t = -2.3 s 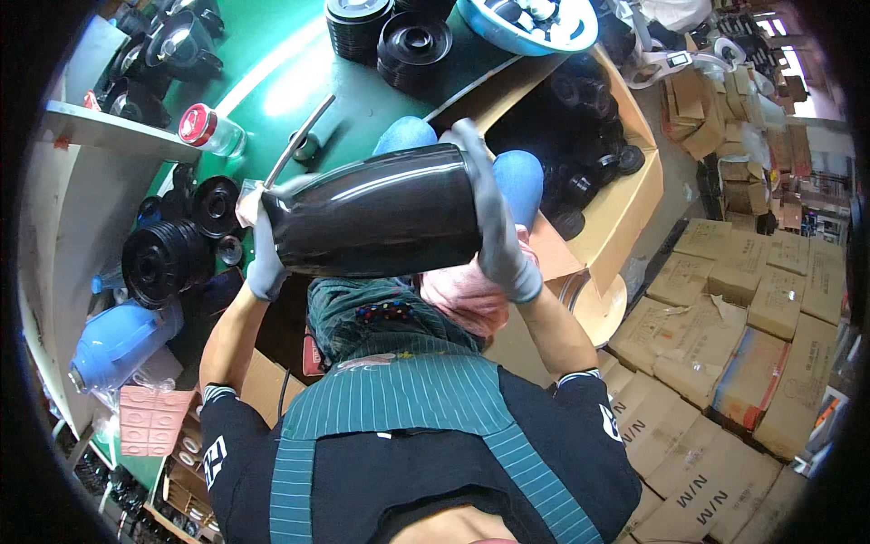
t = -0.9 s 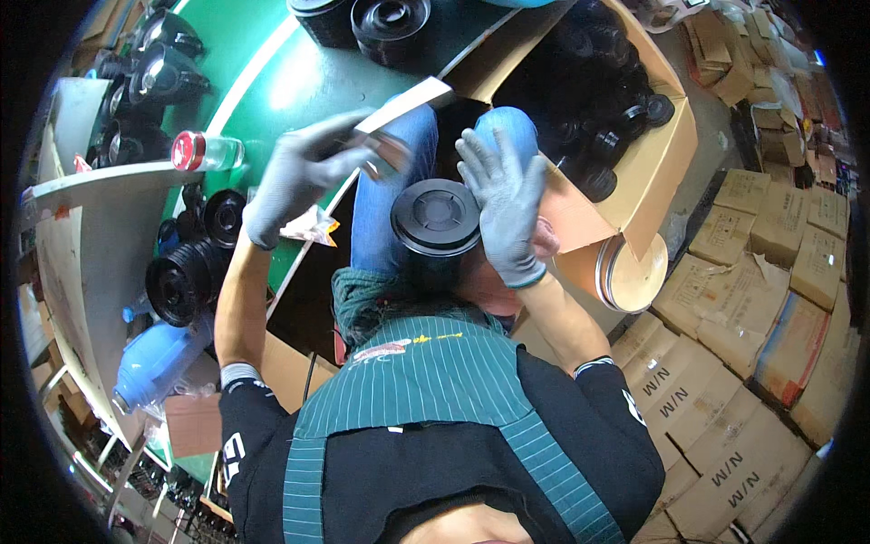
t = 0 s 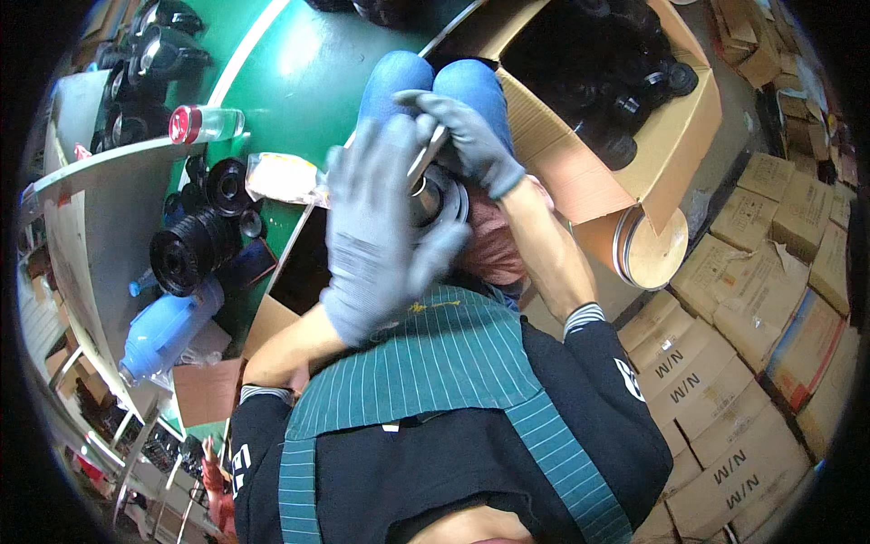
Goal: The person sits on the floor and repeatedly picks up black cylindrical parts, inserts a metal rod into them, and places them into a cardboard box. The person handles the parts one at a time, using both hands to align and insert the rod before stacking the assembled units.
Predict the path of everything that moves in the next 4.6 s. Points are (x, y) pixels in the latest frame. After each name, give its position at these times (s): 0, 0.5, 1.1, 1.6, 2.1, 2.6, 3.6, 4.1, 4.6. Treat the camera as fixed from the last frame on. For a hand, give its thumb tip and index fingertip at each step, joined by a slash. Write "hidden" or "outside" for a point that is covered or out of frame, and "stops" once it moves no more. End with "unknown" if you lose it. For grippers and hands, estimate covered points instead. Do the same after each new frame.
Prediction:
metal T-handle wrench: (424, 170) (402, 176) (403, 246) (285, 99) (278, 109) stops
black thermos jug: (449, 218) (449, 218) (449, 218) (426, 221) (394, 117) outside outside stops
black thermos jug: (170, 60) (170, 60) (170, 60) (170, 60) (170, 60) (170, 60) (203, 8) (336, 117) (336, 164)
left hand: (454, 222)/(411, 125) (450, 86)/(489, 88) (482, 125)/(479, 139) (289, 121)/(279, 110) (326, 206)/(288, 169) outside (156, 65)/(151, 41) (178, 207)/(160, 185) (322, 191)/(328, 164)
right hand: (431, 102)/(397, 105) (429, 333)/(465, 293) (389, 226)/(344, 216) (420, 267)/(435, 185) (475, 78)/(440, 62) (385, 76)/(353, 107) (198, 54)/(139, 27) (367, 169)/(355, 132) (350, 201)/(323, 166)

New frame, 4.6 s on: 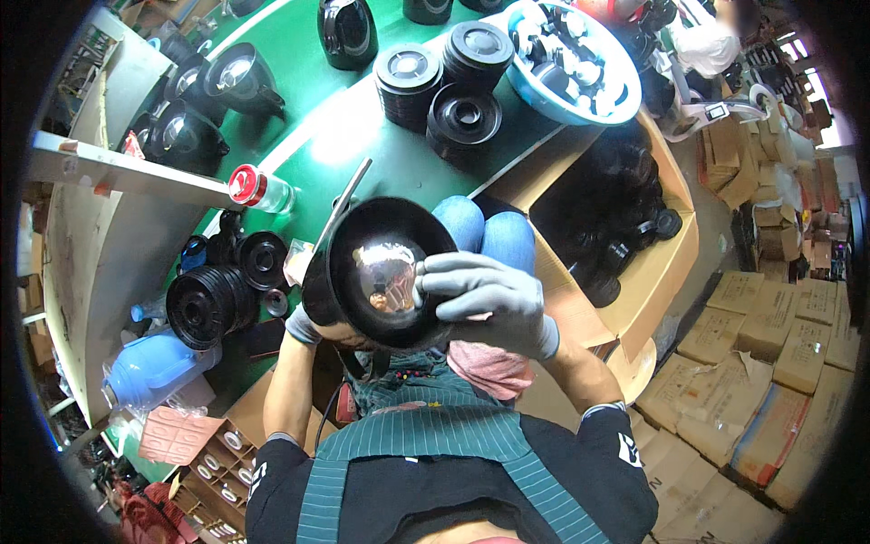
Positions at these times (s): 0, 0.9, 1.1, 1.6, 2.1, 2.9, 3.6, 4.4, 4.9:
metal T-handle wrench: (347, 194) (347, 194) (347, 194) (347, 194) (347, 194) (347, 194) (347, 194) (484, 301) (473, 321)
black thermos jug: (378, 275) (380, 246) (395, 254) (409, 279) (420, 299) (413, 320) (465, 319) (451, 340) (451, 340)
round black base cap: (465, 114) (453, 172) (454, 218) (471, 279) (501, 292) (503, 313) (543, 285) (453, 334) (453, 334)
left hand: (358, 295)/(368, 271) (363, 284)/(356, 252) (361, 288)/(360, 259) (356, 278)/(372, 265) (362, 284)/(368, 249) (358, 296)/(359, 256) (418, 318)/(426, 288) (452, 301)/(477, 265) (550, 410)/(548, 331)
right hand: (441, 337)/(441, 311) (467, 197)/(484, 165) (446, 275)/(466, 219) (468, 352)/(485, 293) (500, 258)/(471, 285) (495, 312)/(490, 258) (545, 266)/(515, 252) (582, 276)/(527, 238) (438, 235)/(403, 239)

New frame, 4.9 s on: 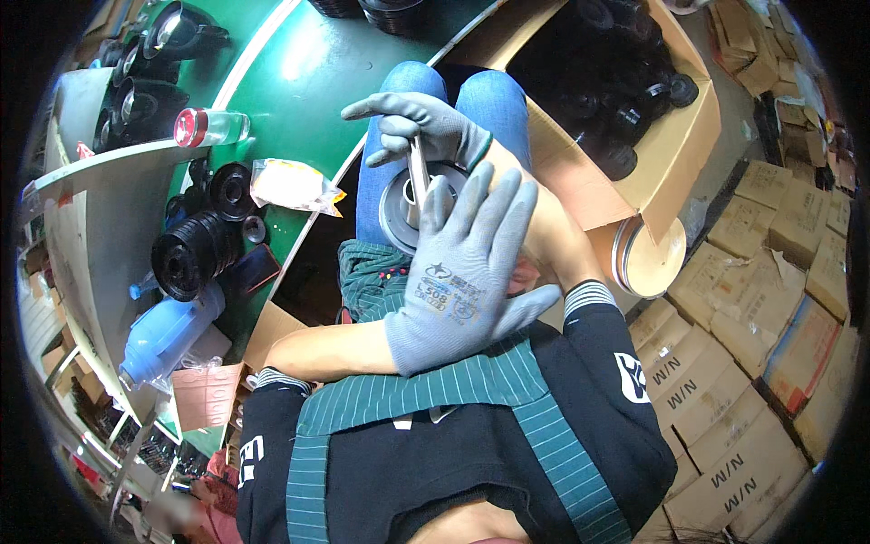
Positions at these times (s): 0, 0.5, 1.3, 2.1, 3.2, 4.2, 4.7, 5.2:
metal T-handle wrench: (420, 184) (427, 168) (442, 191) (310, 109) (296, 102) stops
black thermos jug: (408, 220) (408, 220) (408, 220) (435, 219) outside outside stops
black thermos jug: (188, 30) (188, 30) (188, 30) (188, 30) (188, 30) (191, 31) (331, 163) (330, 175)
round black base cap: (408, 211) (408, 211) (408, 211) (436, 201) hidden hidden hidden hidden
left hand: (548, 295)/(526, 187) (505, 267)/(471, 180) (525, 122)/(510, 148) (309, 123)/(294, 113) outside (196, 83)/(193, 50) (291, 212)/(280, 180) (332, 202)/(328, 173)
right hand: (380, 102)/(342, 117) (411, 105)/(379, 110) (416, 328)/(433, 310) (439, 259)/(440, 186) (420, 122)/(394, 120) (267, 97)/(225, 37) (383, 223)/(380, 185) outside

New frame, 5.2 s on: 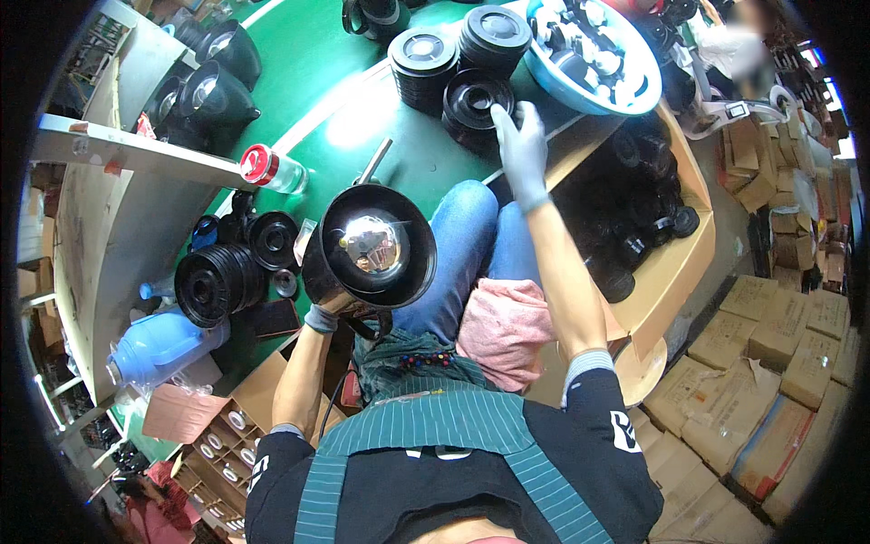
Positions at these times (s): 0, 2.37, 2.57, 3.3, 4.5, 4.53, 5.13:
metal T-handle wrench: (374, 163) (374, 163) (374, 163) (374, 163) (374, 177) (389, 174) (428, 233)
black thermos jug: (370, 253) (454, 290) (419, 273) (429, 295) (510, 339) stops
round black base cap: (477, 101) (523, 282) (497, 266) (522, 275) (484, 298) stops
left hand: (366, 279)/(368, 250) (393, 274)/(392, 227) (312, 232)/(361, 222) (359, 255)/(362, 222) (384, 189)/(368, 170) (394, 190)/(383, 171) (516, 369)/(518, 286)
right hand: (491, 114)/(510, 106) (508, 289)/(521, 241) (512, 307)/(525, 237) (516, 293)/(519, 229) (514, 306)/(507, 232) (531, 292)/(522, 223) (481, 239)/(468, 220)

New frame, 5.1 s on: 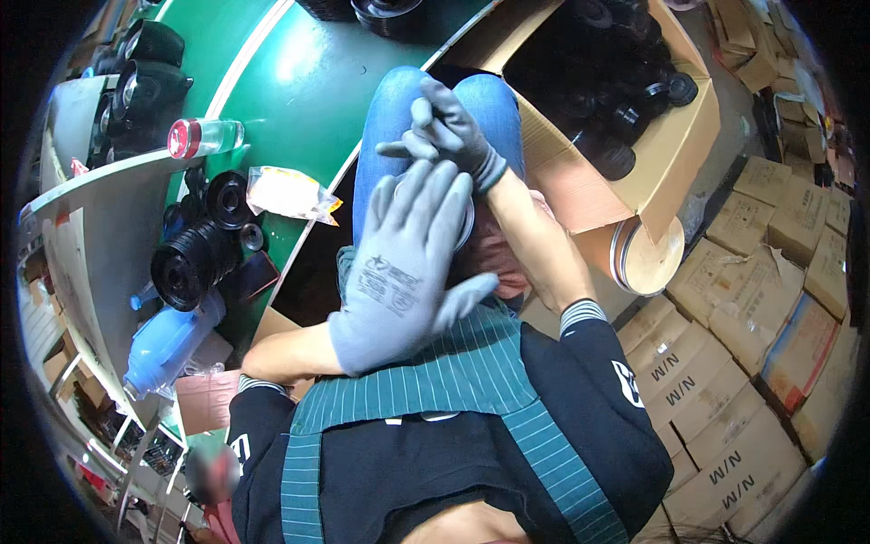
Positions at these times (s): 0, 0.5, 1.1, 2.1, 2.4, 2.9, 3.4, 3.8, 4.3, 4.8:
metal T-handle wrench: (341, 136) (398, 202) (388, 181) (286, 124) (281, 110) stops
black thermos jug: (462, 228) (462, 228) (462, 228) (462, 228) (420, 241) (391, 145) (216, 18) outside stops
black thermos jug: (155, 45) (155, 45) (155, 45) (155, 45) (155, 45) (155, 45) (155, 45) (155, 45) (147, 48) (134, 30)
round black base cap: (464, 222) (464, 222) (464, 222) (464, 222) (418, 219) (475, 68) hidden hidden hidden hidden
left hand: (480, 272)/(452, 169) (404, 100)/(440, 95) (490, 98)/(497, 133) (301, 129)/(301, 135) (303, 158)/(276, 141) (360, 244)/(327, 230) (228, 25)/(204, 19) outside (145, 40)/(147, 39) (122, 77)/(120, 54)
right hand: (422, 129)/(399, 112) (457, 298)/(478, 294) (362, 327)/(353, 299) (500, 507)/(509, 484) (440, 275)/(441, 189) (477, 140)/(464, 99) (435, 93)/(393, 118) (446, 115)/(405, 139) (442, 115)/(406, 139) (283, 114)/(242, 57)

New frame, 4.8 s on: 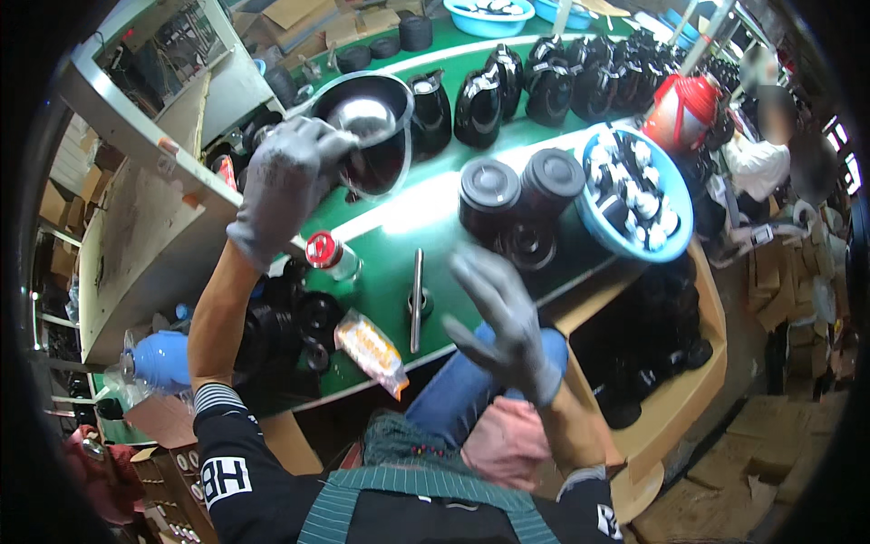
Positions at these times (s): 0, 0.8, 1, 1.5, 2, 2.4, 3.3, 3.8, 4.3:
black thermos jug: (364, 133) (424, 364) (397, 349) (416, 343) (442, 377) (447, 390) (435, 383) (447, 408) (444, 413)
round black base cap: (527, 243) (527, 243) (527, 243) (514, 279) (490, 379) (504, 403) (506, 386) (528, 408) (522, 425)
left hand: (334, 167)/(348, 147) (395, 369)/(398, 333) (391, 362)/(396, 331) (400, 363)/(411, 339) (404, 374)/(427, 358) (404, 376)/(429, 363) (390, 367)/(398, 344) (394, 377)/(411, 358) (396, 367)/(408, 346)
right hand: (446, 326)/(449, 271) (452, 421)/(470, 403) (515, 303)/(513, 295) (511, 296)/(523, 274) (474, 432)/(500, 394) (488, 448)/(513, 390) (505, 438)/(534, 372) (525, 415)/(521, 372) (532, 447)/(543, 370)

